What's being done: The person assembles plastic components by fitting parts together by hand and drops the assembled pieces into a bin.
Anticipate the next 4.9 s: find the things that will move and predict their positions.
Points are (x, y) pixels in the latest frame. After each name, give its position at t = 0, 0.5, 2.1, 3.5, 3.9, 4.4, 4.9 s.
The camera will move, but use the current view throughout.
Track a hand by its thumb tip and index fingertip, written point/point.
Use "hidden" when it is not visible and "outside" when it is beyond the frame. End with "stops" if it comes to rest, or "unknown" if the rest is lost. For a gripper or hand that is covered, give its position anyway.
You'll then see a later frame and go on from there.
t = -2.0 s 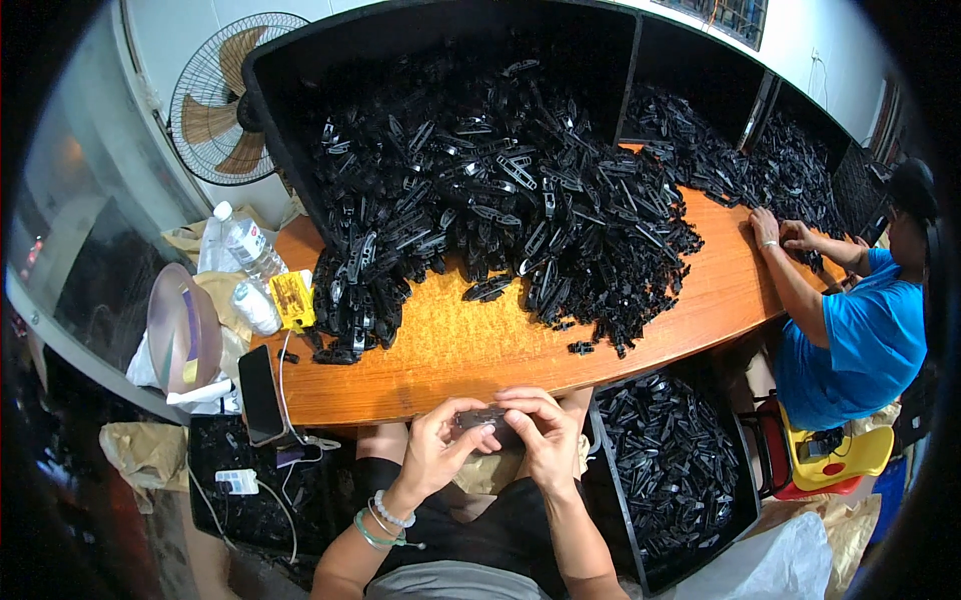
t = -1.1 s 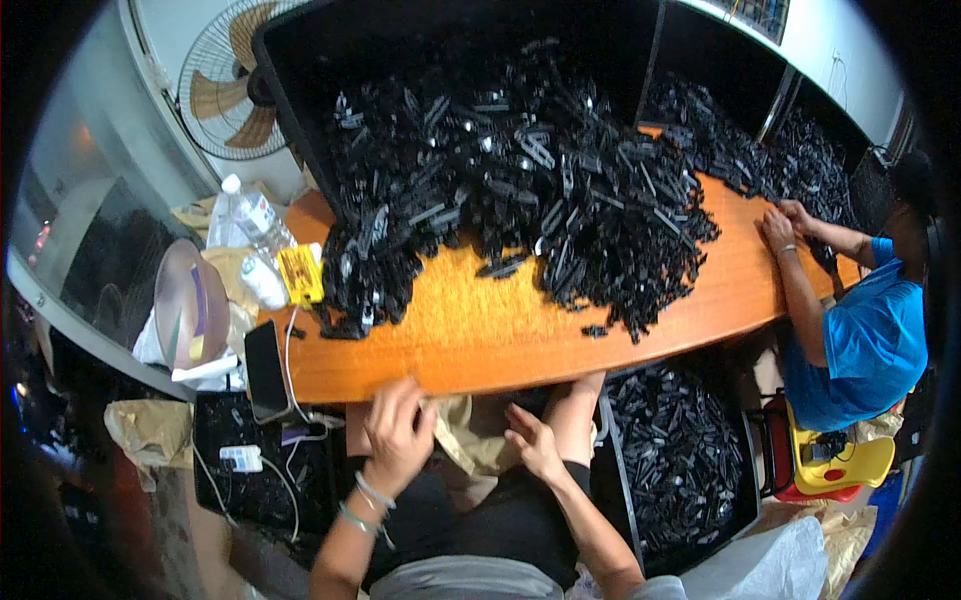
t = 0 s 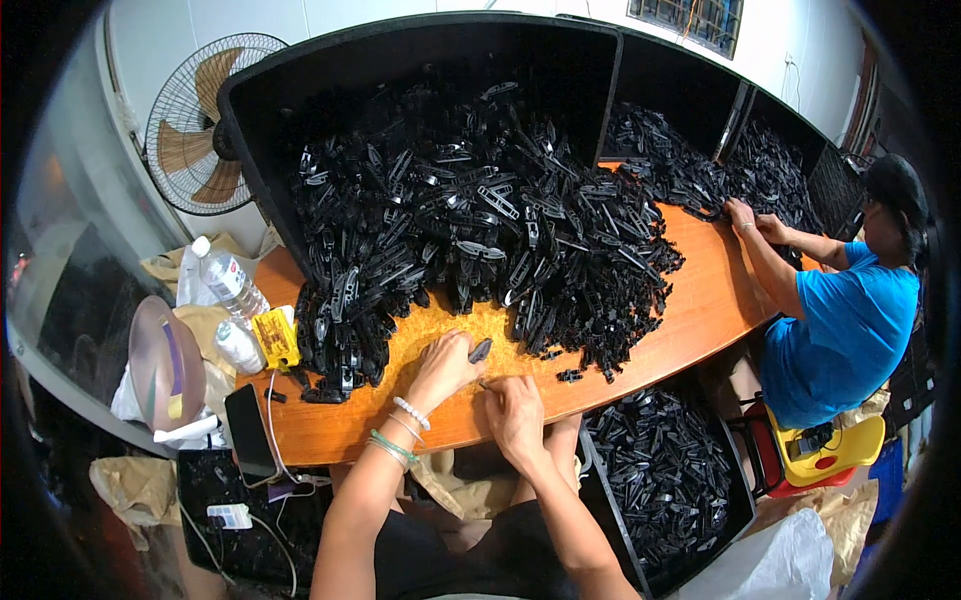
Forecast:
long black plastic clip body: (479, 351) (489, 420) hidden hidden hidden hidden hidden
long black plastic clip body: hidden hidden hidden (510, 322) (510, 322) (510, 322) (510, 399)
small black plastic insert: (569, 375) (569, 375) (554, 383) (509, 427) hidden hidden hidden
small black plastic insert: hidden hidden (547, 368) (547, 368) (547, 368) (539, 385) (531, 403)
left hand: (484, 360)/(467, 348) (502, 434)/(499, 414) (536, 348)/(527, 326) (497, 438)/(496, 426) (494, 479)/(496, 470) (508, 333)/(500, 319) (498, 414)/(498, 395)
right hand: (493, 396)/(494, 387) (516, 416)/(517, 414) (548, 393)/(547, 382) (514, 436)/(514, 422) (534, 461)/(532, 461) (539, 382)/(533, 373) (544, 410)/(544, 400)

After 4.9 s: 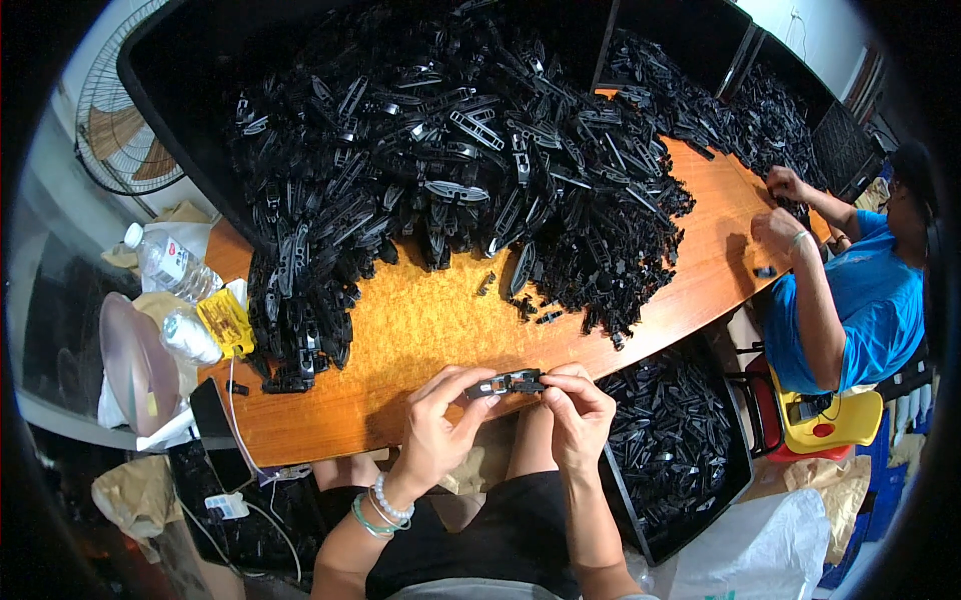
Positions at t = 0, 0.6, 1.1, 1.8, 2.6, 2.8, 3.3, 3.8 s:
long black plastic clip body: (521, 270) (521, 270) (528, 264) (518, 381) (489, 421) (496, 460) hidden hidden
small black plastic insert: (550, 316) (550, 316) (541, 345) (525, 391) hidden hidden hidden hidden
left hand: (487, 397)/(487, 374) (500, 406)/(500, 395) (525, 278)/(508, 268) (517, 410)/(507, 379) (500, 422)/(498, 400) (499, 466)/(504, 455) (518, 319)/(512, 309) (483, 310)/(466, 306)
right hand: (543, 389)/(542, 376) (516, 411)/(517, 390) (542, 338)/(533, 325) (538, 393)/(538, 379) (516, 424)/(518, 400) (525, 436)/(523, 422) (535, 321)/(535, 306) (529, 335)/(529, 304)

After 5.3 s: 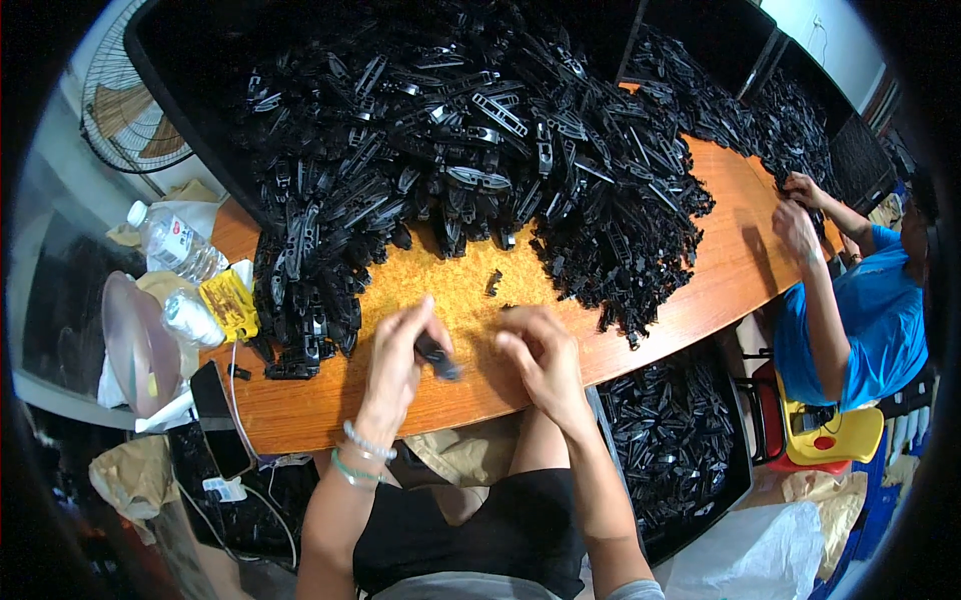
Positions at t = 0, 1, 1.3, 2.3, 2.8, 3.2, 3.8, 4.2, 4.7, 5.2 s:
long black plastic clip body: (435, 357) (447, 364) (493, 386) (499, 422) hidden hidden hidden hidden hidden hidden
long black plastic clip body: hidden (480, 335) (480, 335) (480, 335) (480, 335) (487, 341) (490, 414) (481, 406) (485, 388) (483, 369)
small black plastic insert: hidden (496, 340) (495, 361) hidden hidden hidden hidden hidden hidden hidden
small black plastic insert: hidden (574, 340) (574, 340) (574, 340) (574, 340) (553, 354) (514, 413) hidden hidden hidden
left hand: (440, 320)/(443, 333) (465, 370)/(462, 348) (488, 391)/(484, 372) (505, 433)/(500, 416) (507, 455)/(513, 440) (475, 349)/(470, 327) (496, 418)/(496, 389) (496, 412)/(488, 395) (486, 400)/(481, 371) (460, 327)/(466, 340)
right hand: (507, 335)/(510, 320) (510, 345)/(507, 336) (511, 367)/(507, 355) (516, 430)/(517, 411) (579, 371)/(574, 357) (565, 352)/(566, 343) (532, 408)/(525, 397) (522, 410)/(523, 386) (499, 405)/(499, 386) (532, 361)/(523, 343)

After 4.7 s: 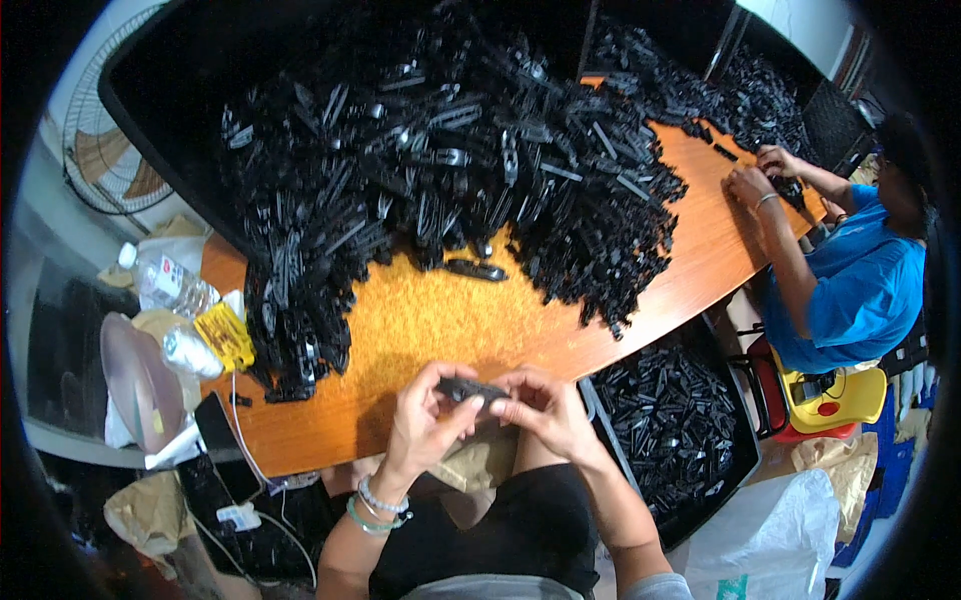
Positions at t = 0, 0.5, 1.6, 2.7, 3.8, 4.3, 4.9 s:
long black plastic clip body: (475, 270) (475, 270) (420, 352) (467, 400) (488, 421) hidden hidden
small black plastic insert: hidden hidden (495, 325) (497, 395) hidden hidden hidden
left hand: (476, 403)/(469, 376) (444, 335)/(451, 347) (426, 359)/(413, 350) (476, 407)/(469, 385) (498, 425)/(493, 414) (513, 458)/(507, 441) (431, 304)/(431, 283)
right hand: (490, 406)/(488, 388) (517, 362)/(507, 345) (498, 336)/(502, 319) (515, 389)/(520, 384) (515, 426)/(515, 406) (528, 344)/(524, 329) (524, 338)/(522, 328)

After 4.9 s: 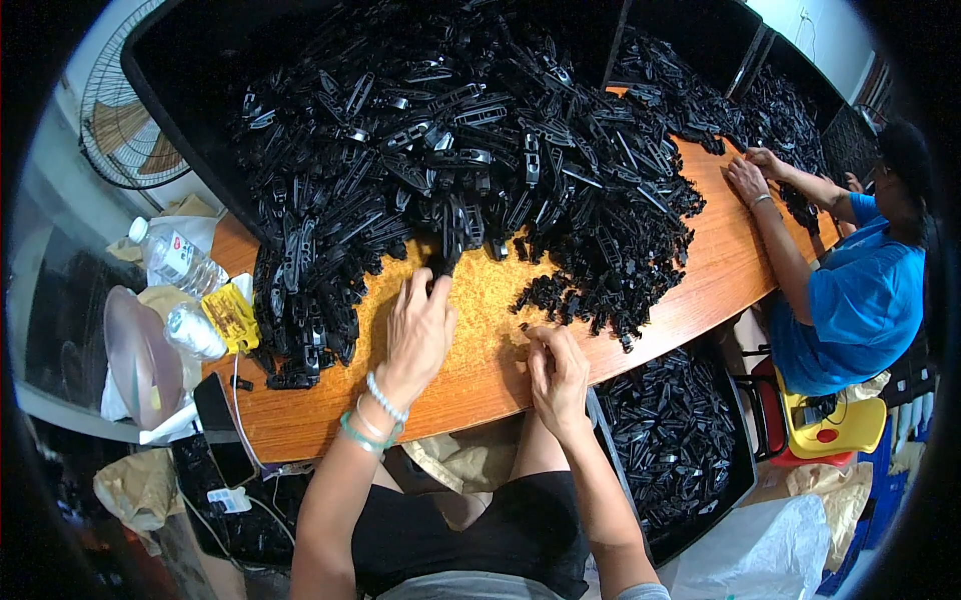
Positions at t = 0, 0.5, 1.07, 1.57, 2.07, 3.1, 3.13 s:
long black plastic clip body: (449, 240) (431, 349) (465, 392) (466, 404) (483, 414) hidden hidden
small black plastic insert: (527, 328) (498, 353) (478, 394) (484, 404) hidden hidden hidden
left hand: (442, 302)/(443, 280) (424, 363)/(418, 347) (465, 413)/(453, 378) (474, 415)/(460, 390) (492, 421)/(486, 398) (487, 343)/(485, 320) (485, 340)/(482, 318)
right hand: (533, 343)/(532, 332) (506, 357)/(506, 345) (500, 391)/(496, 378) (500, 397)/(497, 389) (517, 404)/(515, 400) (553, 290)/(550, 281) (556, 286)/(555, 281)

